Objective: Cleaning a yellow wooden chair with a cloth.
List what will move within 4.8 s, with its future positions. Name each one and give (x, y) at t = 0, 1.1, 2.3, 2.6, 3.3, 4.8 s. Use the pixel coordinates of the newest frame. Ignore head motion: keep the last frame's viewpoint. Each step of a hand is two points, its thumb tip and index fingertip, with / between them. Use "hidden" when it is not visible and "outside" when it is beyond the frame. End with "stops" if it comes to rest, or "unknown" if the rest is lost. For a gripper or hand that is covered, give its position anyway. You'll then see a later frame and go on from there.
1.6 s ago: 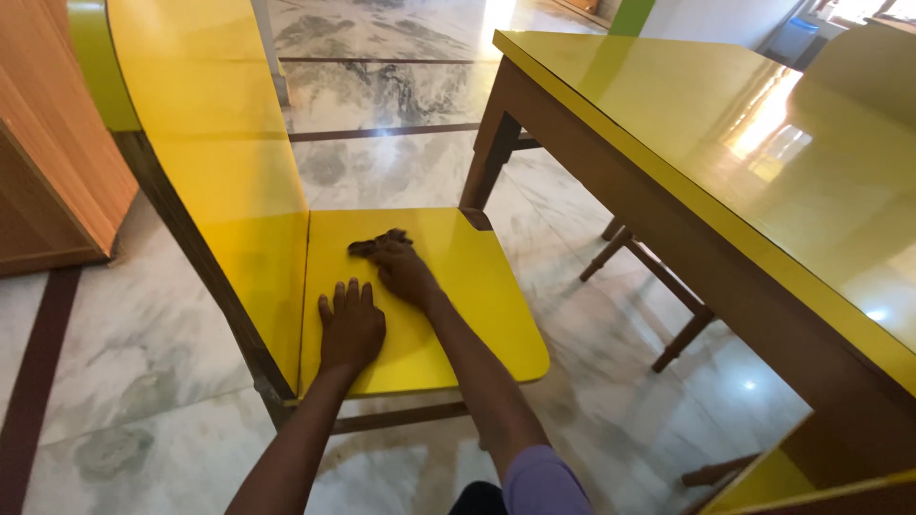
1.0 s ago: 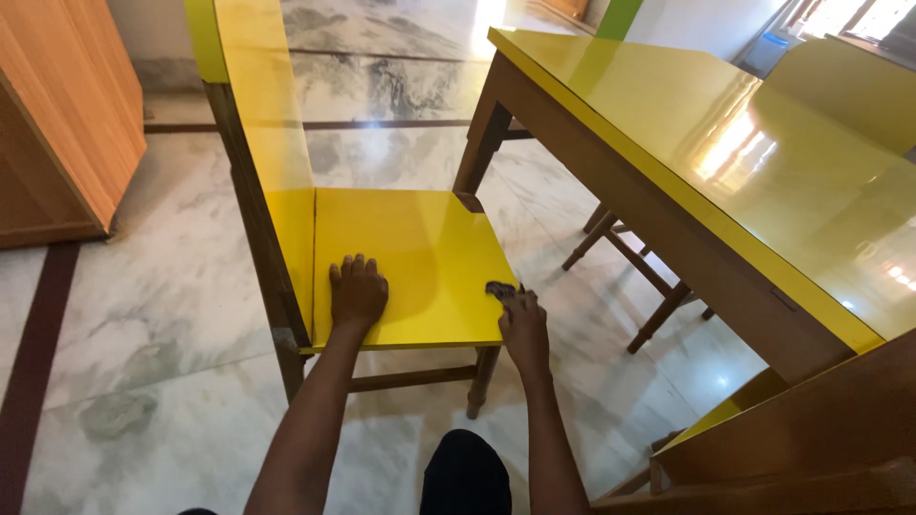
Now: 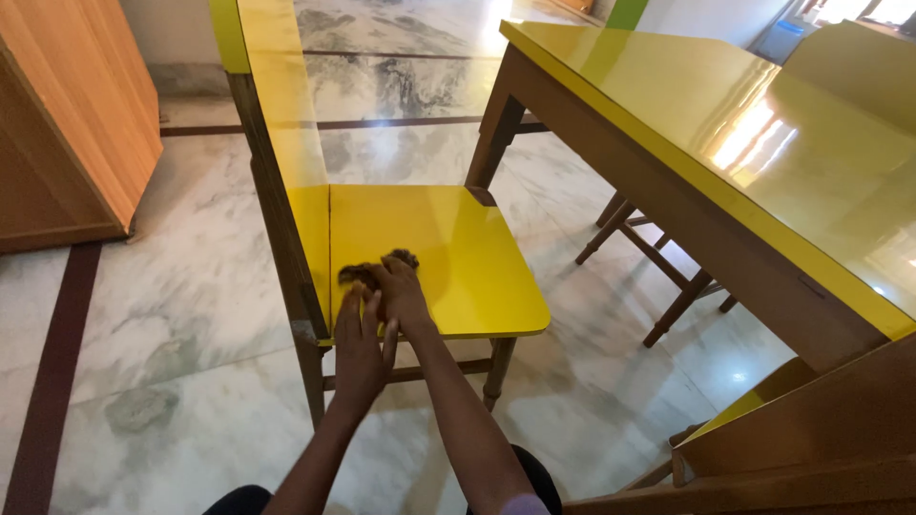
small dark cloth: (375, 267) (356, 314) outside outside outside outside
yellow wooden chair with chipped seat corner: (375, 250) (375, 250) (375, 250) (375, 250) (375, 250) (341, 206)
left hand: (394, 323)/(374, 294) (313, 344)/(322, 321) (289, 26)/outside outside outside (309, 3)/(293, 18)
right hand: (368, 289)/(370, 262) (344, 315)/(347, 303) (287, 39)/outside outside outside outside

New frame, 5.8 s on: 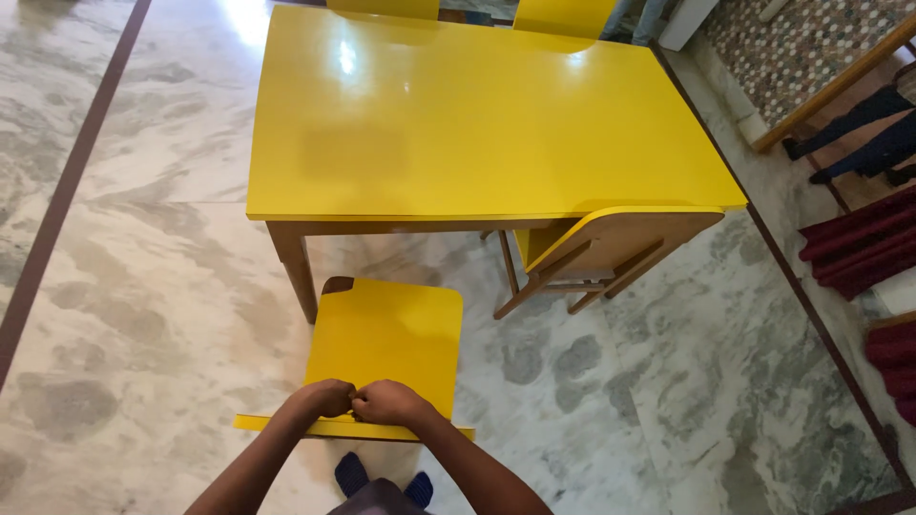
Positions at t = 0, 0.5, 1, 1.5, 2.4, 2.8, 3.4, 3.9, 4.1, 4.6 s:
small dark cloth: (356, 399) (341, 394) (362, 394) (343, 385) (365, 386) (377, 396) (408, 303) (452, 287) (452, 299) (465, 285)
yellow wooden chair with chipped seat corner: (375, 372) (364, 363) (375, 370) (361, 364) (366, 356) (375, 360) (399, 301) (412, 307) (413, 311) (421, 323)
left hand: (351, 407)/(350, 408) (343, 390)/(332, 395) (358, 412)/(362, 408) (334, 406)/(342, 402) (369, 392)/(359, 392) (381, 386)/(367, 385) (406, 301)/(392, 304) (416, 291)/(401, 297) (414, 294)/(398, 300) (429, 308)/(416, 313)
right hand: (355, 407)/(356, 409) (334, 404)/(335, 401) (350, 406)/(354, 404) (338, 395)/(339, 398) (361, 402)/(373, 402) (375, 411)/(393, 410) (403, 318)/(411, 322) (439, 289)/(449, 298) (437, 300)/(447, 301) (459, 288)/(464, 287)

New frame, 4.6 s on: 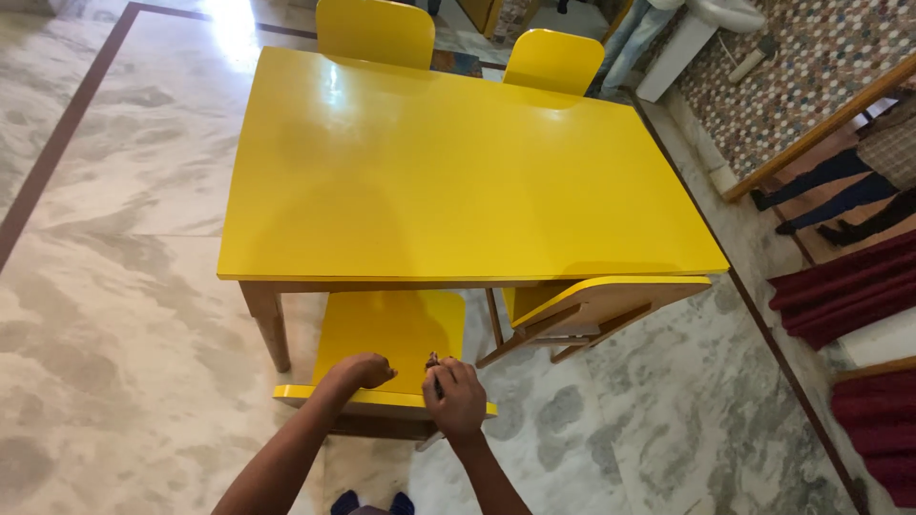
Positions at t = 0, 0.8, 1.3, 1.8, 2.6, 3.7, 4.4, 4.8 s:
small dark cloth: (435, 369) (412, 276) (376, 275) (430, 274) (654, 288) (677, 279) (656, 278) (600, 268)
yellow wooden chair with chipped seat corner: (389, 386) (367, 334) (367, 332) (380, 327) (395, 338) stops
left hand: (398, 373)/(385, 377) (379, 291)/(368, 307) (368, 275)/(364, 279) (397, 283)/(387, 289) (642, 287)/(637, 271) (660, 281)/(649, 283) (655, 290)/(640, 285) (601, 274)/(590, 276)
right hand: (430, 373)/(434, 371) (406, 265)/(410, 269) (370, 264)/(377, 272) (426, 269)/(432, 267) (660, 279)/(662, 270) (673, 270)/(676, 272) (662, 264)/(665, 269) (599, 257)/(603, 264)

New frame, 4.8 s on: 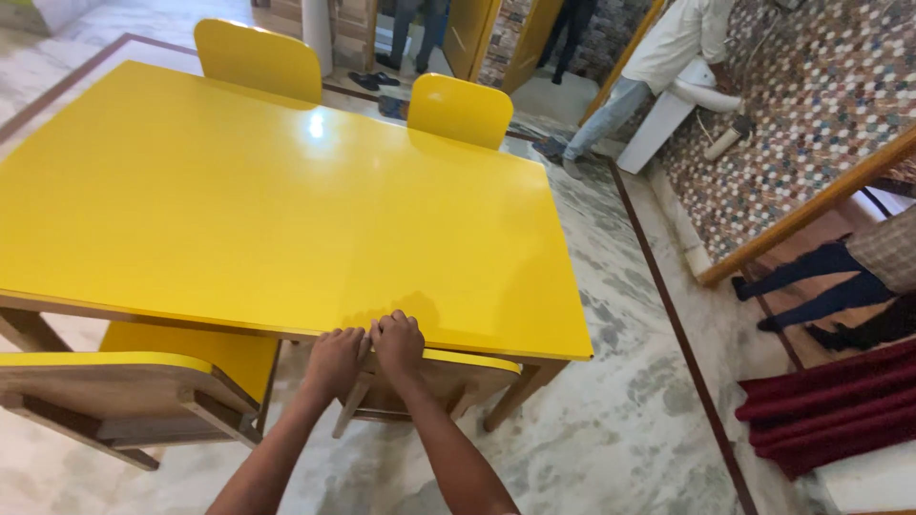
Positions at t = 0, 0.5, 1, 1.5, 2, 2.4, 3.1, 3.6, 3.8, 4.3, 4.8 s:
small dark cloth: (375, 333) (449, 329) (461, 343) (475, 349) (434, 336) (445, 342) (500, 369) (505, 353) (506, 354) (497, 367) (490, 366)
left hand: (368, 341)/(361, 342) (440, 329)/(426, 341) (452, 339)/(440, 350) (457, 345)/(438, 360) (439, 334)/(437, 319) (439, 340)/(437, 327) (492, 338)/(478, 348) (481, 339)/(469, 347) (486, 334)/(468, 349) (504, 334)/(482, 350) (499, 329)/(489, 322)
right hand: (374, 321)/(383, 330) (448, 322)/(457, 326) (465, 330)/(472, 339) (487, 332)/(491, 340) (428, 332)/(434, 331) (437, 342)/(442, 337) (504, 345)/(497, 350) (495, 341)/(492, 336) (503, 342)/(504, 333) (501, 348)/(495, 349) (489, 342)/(491, 343)

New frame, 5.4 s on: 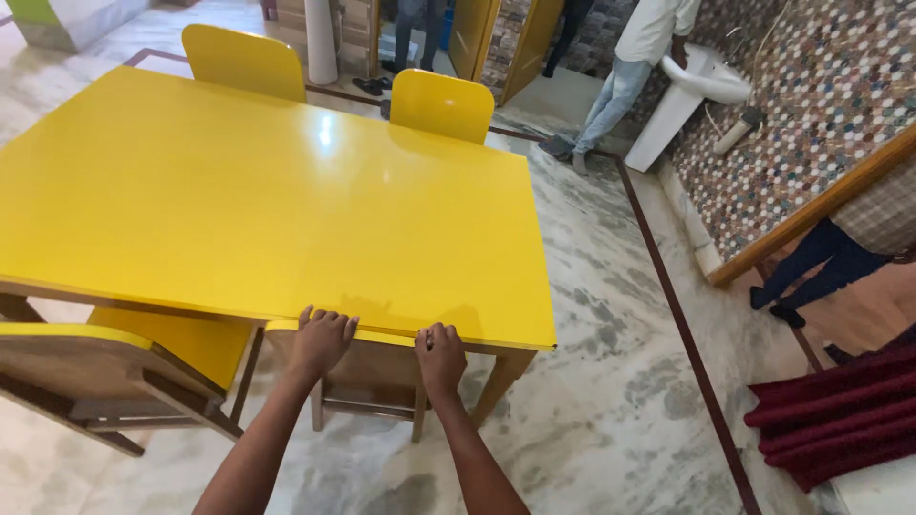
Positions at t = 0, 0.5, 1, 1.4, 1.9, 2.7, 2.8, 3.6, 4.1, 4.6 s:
small dark cloth: (429, 340) (364, 321) (297, 302) (318, 311) (346, 322) (400, 346) (419, 352) (481, 381) (474, 397) (480, 398)
yellow wooden chair: (365, 368) (365, 368) (365, 368) (365, 368) (365, 368) (365, 368) (365, 368) (384, 376) (382, 388) (394, 389)
left hand: (355, 323)/(347, 328) (292, 305)/(304, 300) (303, 306)/(304, 294) (286, 287)/(291, 278) (353, 314)/(352, 302) (370, 325)/(368, 313) (364, 317)/(359, 312) (382, 318)/(378, 328) (386, 328)/(376, 331) (490, 353)/(474, 348)
right hand: (422, 328)/(431, 337) (294, 316)/(299, 315) (286, 303)/(292, 289) (287, 291)/(293, 287) (338, 310)/(346, 311) (401, 335)/(403, 330) (422, 338)/(425, 336) (464, 365)/(457, 366) (455, 385)/(446, 383) (466, 383)/(457, 377)

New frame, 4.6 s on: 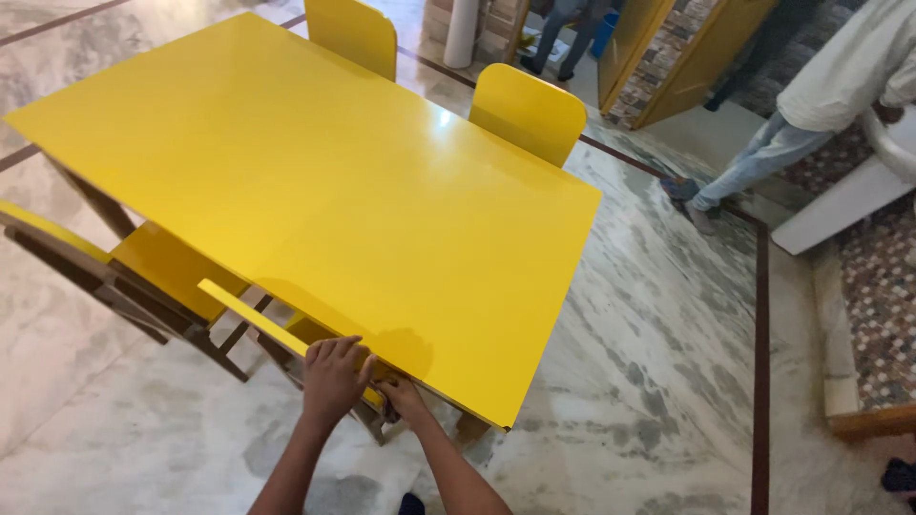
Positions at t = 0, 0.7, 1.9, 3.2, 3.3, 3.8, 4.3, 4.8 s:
small dark cloth: (388, 403) (368, 383) (371, 389) (375, 402) (375, 405) (292, 398) (298, 386) (287, 362)
yellow wooden chair: (305, 358) (297, 351) (290, 353) (286, 351) (286, 350) (274, 352) (279, 335) (282, 334)
left hand: (372, 358)/(363, 347) (351, 354)/(355, 335) (346, 358)/(347, 339) (350, 353)/(345, 364) (352, 356)/(346, 366) (278, 339)/(270, 359) (261, 311)/(254, 324) (256, 310)/(235, 297)
right hand: (379, 382)/(377, 374) (352, 359)/(353, 355) (353, 361)/(346, 355) (359, 372)/(357, 374) (360, 373)/(360, 377) (279, 369)/(278, 366) (282, 360)/(279, 358) (271, 336)/(262, 327)

